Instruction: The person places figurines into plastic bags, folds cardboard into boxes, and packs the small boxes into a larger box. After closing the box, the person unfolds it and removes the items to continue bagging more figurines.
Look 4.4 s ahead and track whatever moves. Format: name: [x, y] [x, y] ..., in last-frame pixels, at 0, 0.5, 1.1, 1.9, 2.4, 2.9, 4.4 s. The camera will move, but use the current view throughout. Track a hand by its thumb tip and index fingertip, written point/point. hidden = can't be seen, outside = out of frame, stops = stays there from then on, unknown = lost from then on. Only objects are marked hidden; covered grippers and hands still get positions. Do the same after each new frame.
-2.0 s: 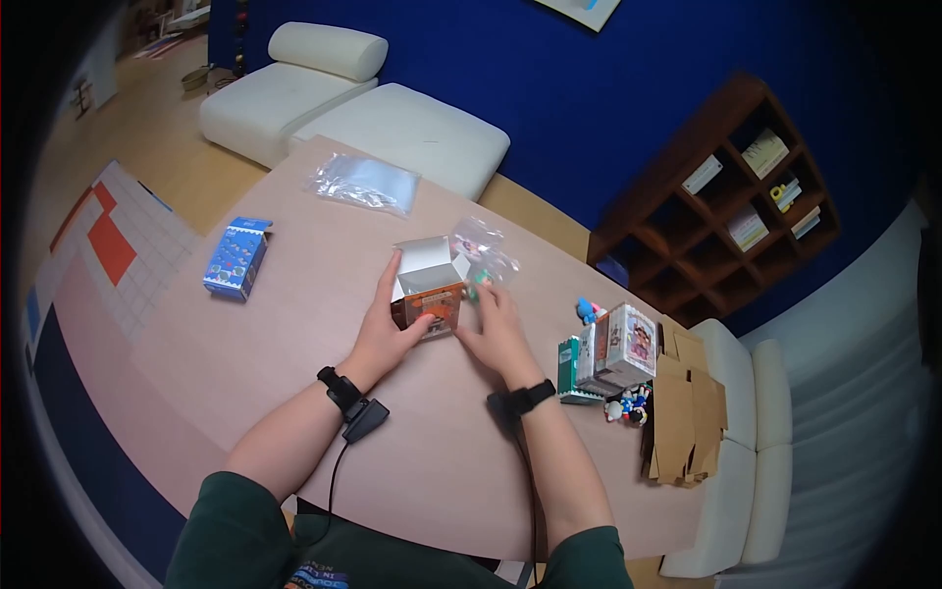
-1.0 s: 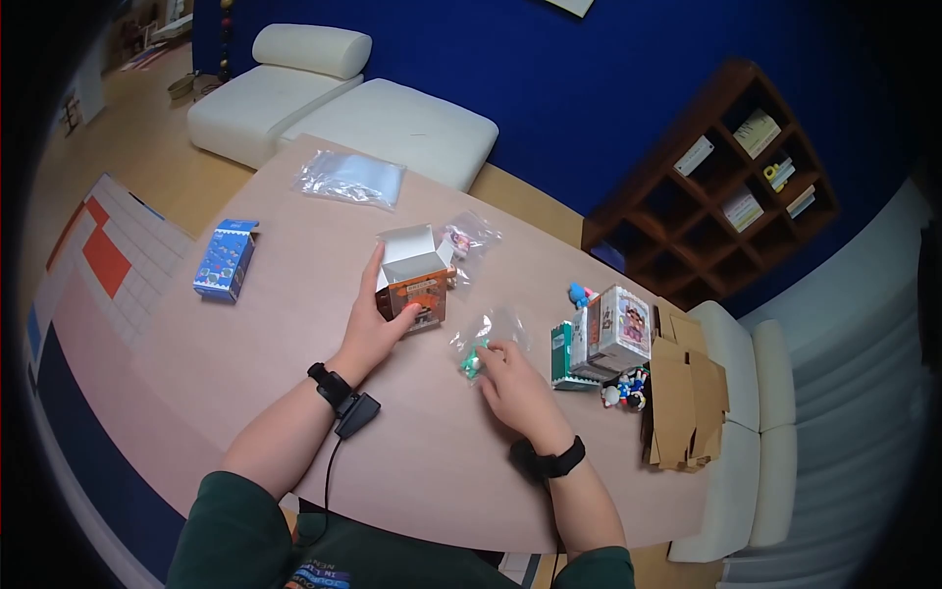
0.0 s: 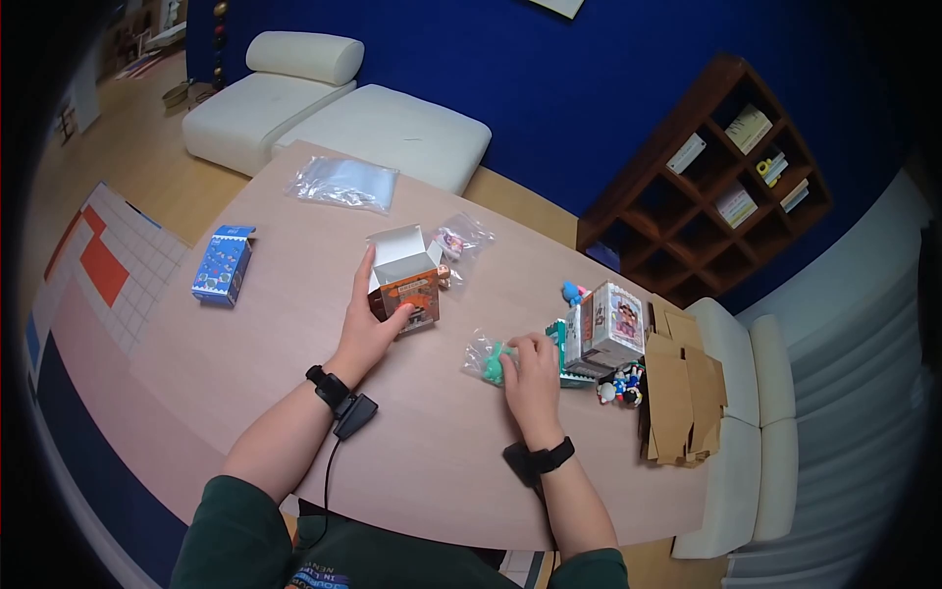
orange and gray toy box: [405, 287] [405, 290] [434, 318] [439, 319] [477, 373] [480, 369] [483, 360]
bagged green figurine: [490, 362] [478, 359] [476, 370] [472, 376] [485, 370] [477, 372] [480, 362]
left hand: [409, 309]/[374, 246] [409, 309]/[373, 247] [434, 337]/[406, 273] [439, 344]/[413, 276] [469, 404]/[479, 335] [466, 403]/[474, 333] [459, 386]/[449, 329]
right hand: [510, 352]/[521, 339] [483, 387]/[489, 351] [488, 372]/[496, 355] [482, 387]/[488, 370] [512, 391]/[504, 381] [493, 392]/[490, 376] [506, 399]/[514, 376]

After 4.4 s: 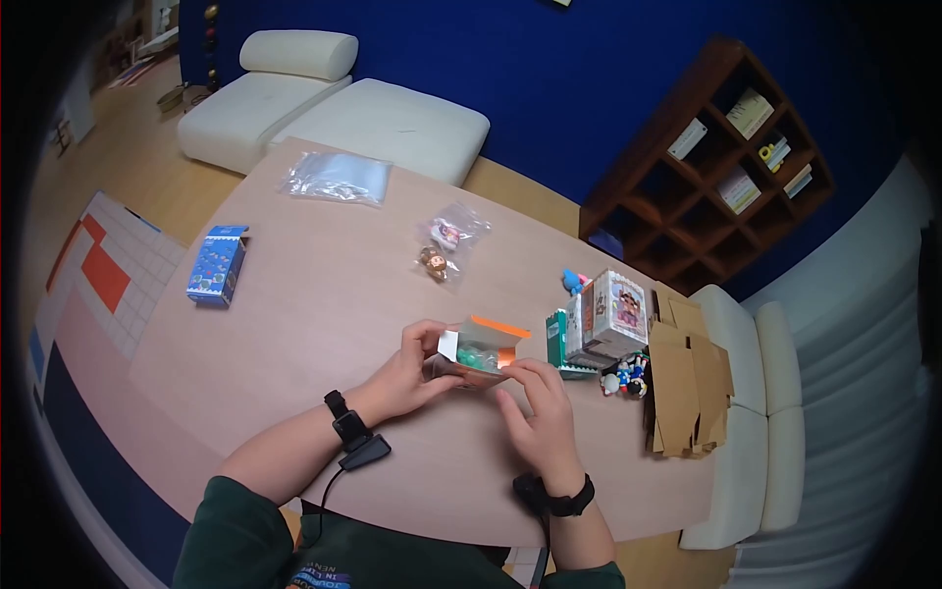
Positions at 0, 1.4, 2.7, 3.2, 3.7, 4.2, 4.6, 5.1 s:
orange and gray toy box: [478, 353] [476, 347] [478, 347] [458, 321] [481, 322] [527, 320] stops
blue toy box: [216, 265] [216, 265] [216, 265] [216, 265] [216, 265] [216, 265] [229, 250] [395, 309]
left hand: [455, 380]/[443, 323] [451, 368]/[462, 330] [454, 371]/[470, 331] [443, 340]/[432, 311] [464, 324]/[450, 319] [474, 332]/[467, 307] [241, 255]/[217, 217] [409, 339]/[384, 278]
right hand: [502, 394]/[510, 370] [500, 388]/[514, 347] [481, 375]/[492, 335] [512, 361]/[504, 339] [563, 371]/[521, 370] [559, 380]/[509, 368] [544, 374]/[509, 363] [544, 380]/[509, 365]

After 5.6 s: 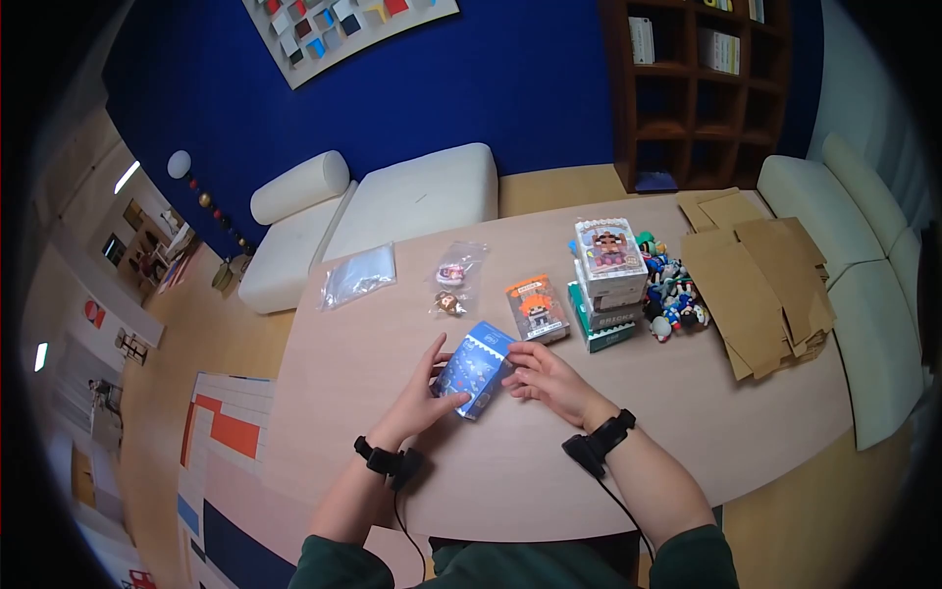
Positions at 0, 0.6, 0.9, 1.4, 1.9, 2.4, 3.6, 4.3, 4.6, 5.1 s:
blue toy box: [474, 368] [455, 349] [460, 362] [475, 372] [479, 374] [489, 361] [392, 321] [386, 323] [390, 324] [410, 329]
bagged brown figurine: [447, 303] [447, 303] [447, 303] [447, 303] [447, 303] [447, 303] [447, 303] [459, 341] [499, 391] [522, 361]
bagged pink figurine: [453, 272] [453, 272] [453, 272] [453, 272] [453, 272] [453, 272] [453, 272] [453, 272] [466, 363] [443, 374]
left hand: [471, 400]/[445, 340] [450, 370]/[442, 344] [446, 381]/[442, 349] [467, 383]/[466, 346] [447, 379]/[450, 353] [485, 387]/[474, 333] [389, 332]/[354, 309] [380, 334]/[348, 316] [384, 336]/[355, 314] [402, 341]/[371, 317]
right hand: [517, 371]/[508, 351] [524, 370]/[511, 358] [512, 381]/[505, 353] [501, 393]/[503, 357] [498, 392]/[500, 358] [504, 386]/[491, 357] [499, 386]/[492, 376] [444, 357]/[441, 341] [478, 405]/[483, 392] [500, 368]/[493, 351]

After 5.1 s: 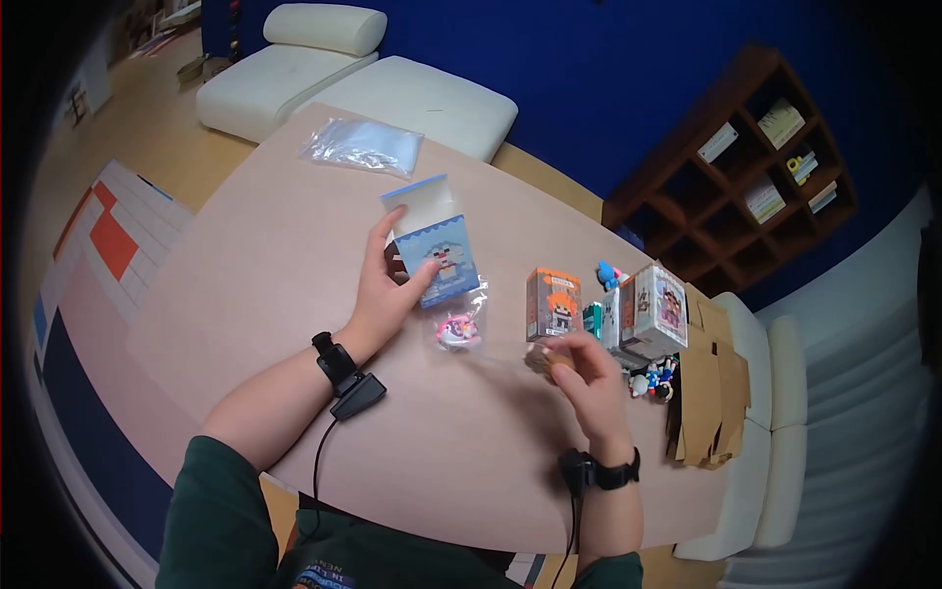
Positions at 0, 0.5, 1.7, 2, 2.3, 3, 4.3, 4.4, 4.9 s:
blue toy box: [436, 252] [448, 267] [477, 327] [476, 322] [481, 335] [513, 394] [402, 239] [418, 248] [446, 279]
bagged brown figurine: [548, 361] [478, 404] [510, 371] [496, 366] [486, 380] [524, 402] hidden hidden hidden
bagged pink figurine: [458, 328] [458, 328] [458, 328] [458, 328] [458, 328] [458, 328] [458, 328] [460, 332] [473, 371]
left hand: [433, 266]/[405, 211] [442, 281]/[420, 221] [465, 344]/[463, 276] [468, 341]/[457, 272] [473, 356]/[466, 288] [497, 419]/[516, 335] [406, 256]/[348, 201] [417, 267]/[369, 203] [445, 299]/[419, 233]
right hand: [552, 366]/[550, 343] [490, 412]/[495, 396] [508, 373]/[524, 364] [513, 372]/[524, 358] [508, 398]/[522, 381] [555, 426]/[565, 404] [475, 413]/[477, 362] [470, 413]/[471, 361] [478, 421]/[481, 382]

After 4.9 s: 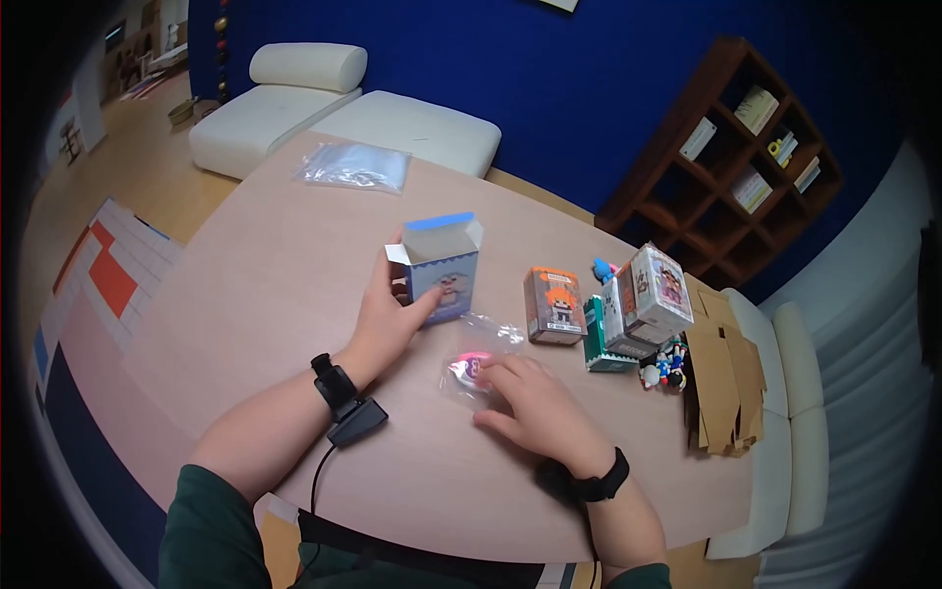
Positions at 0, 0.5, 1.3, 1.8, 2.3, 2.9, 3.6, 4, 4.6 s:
blue toy box: [439, 275] [483, 285] [481, 278] [544, 325] [538, 324] [546, 383] [566, 360] [565, 345] [582, 361]
bagged pink figurine: [474, 368] [483, 387] [520, 391] [535, 364] [538, 385] [522, 348] hidden hidden hidden
left hand: [439, 295]/[410, 232] [445, 295]/[418, 233] [447, 297]/[425, 242] [469, 338]/[439, 248] [470, 338]/[449, 256] [498, 404]/[504, 310] [496, 397]/[491, 302] [481, 358]/[461, 298] [489, 383]/[504, 339]
right hand: [484, 419]/[484, 377] [469, 408]/[485, 375] [512, 410]/[527, 386] [542, 368]/[548, 351] [545, 402]/[550, 383] [542, 376]/[537, 332] [520, 390]/[527, 357] [543, 375]/[557, 346] [565, 330]/[581, 306]

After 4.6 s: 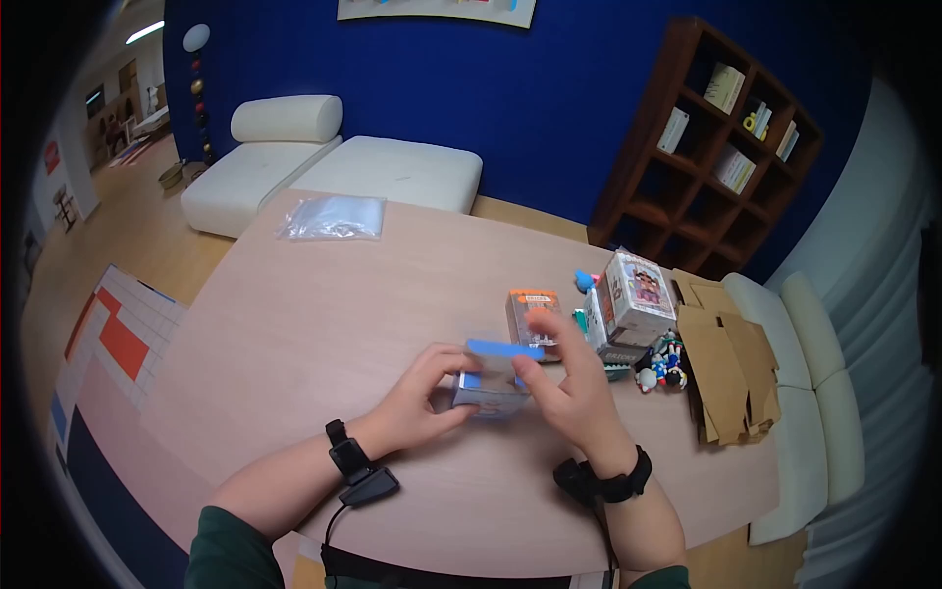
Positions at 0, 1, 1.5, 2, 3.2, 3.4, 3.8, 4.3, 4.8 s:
orange and gray toy box: [533, 317] [533, 317] [533, 317] [542, 323] [528, 288] [450, 268] [476, 276] [578, 309] [625, 344]
blue toy box: [492, 383] [525, 385] [514, 330] [490, 310] [679, 352] [679, 352] [579, 340] [600, 357] [582, 357]
left hand: [472, 409]/[477, 366] [477, 410]/[487, 358] [426, 338]/[404, 295] [413, 326]/[405, 301] [531, 315]/[519, 276] [458, 278]/[436, 254] [479, 288]/[461, 270] [559, 307]/[544, 270] [641, 330]/[647, 272]
right hand: [525, 351]/[540, 326] [502, 373]/[498, 350] [511, 368]/[503, 345] [554, 349]/[555, 331] [560, 349]/[551, 347] [546, 351]/[536, 349] [539, 358]/[534, 357] [502, 394]/[485, 396] [502, 386]/[485, 386]

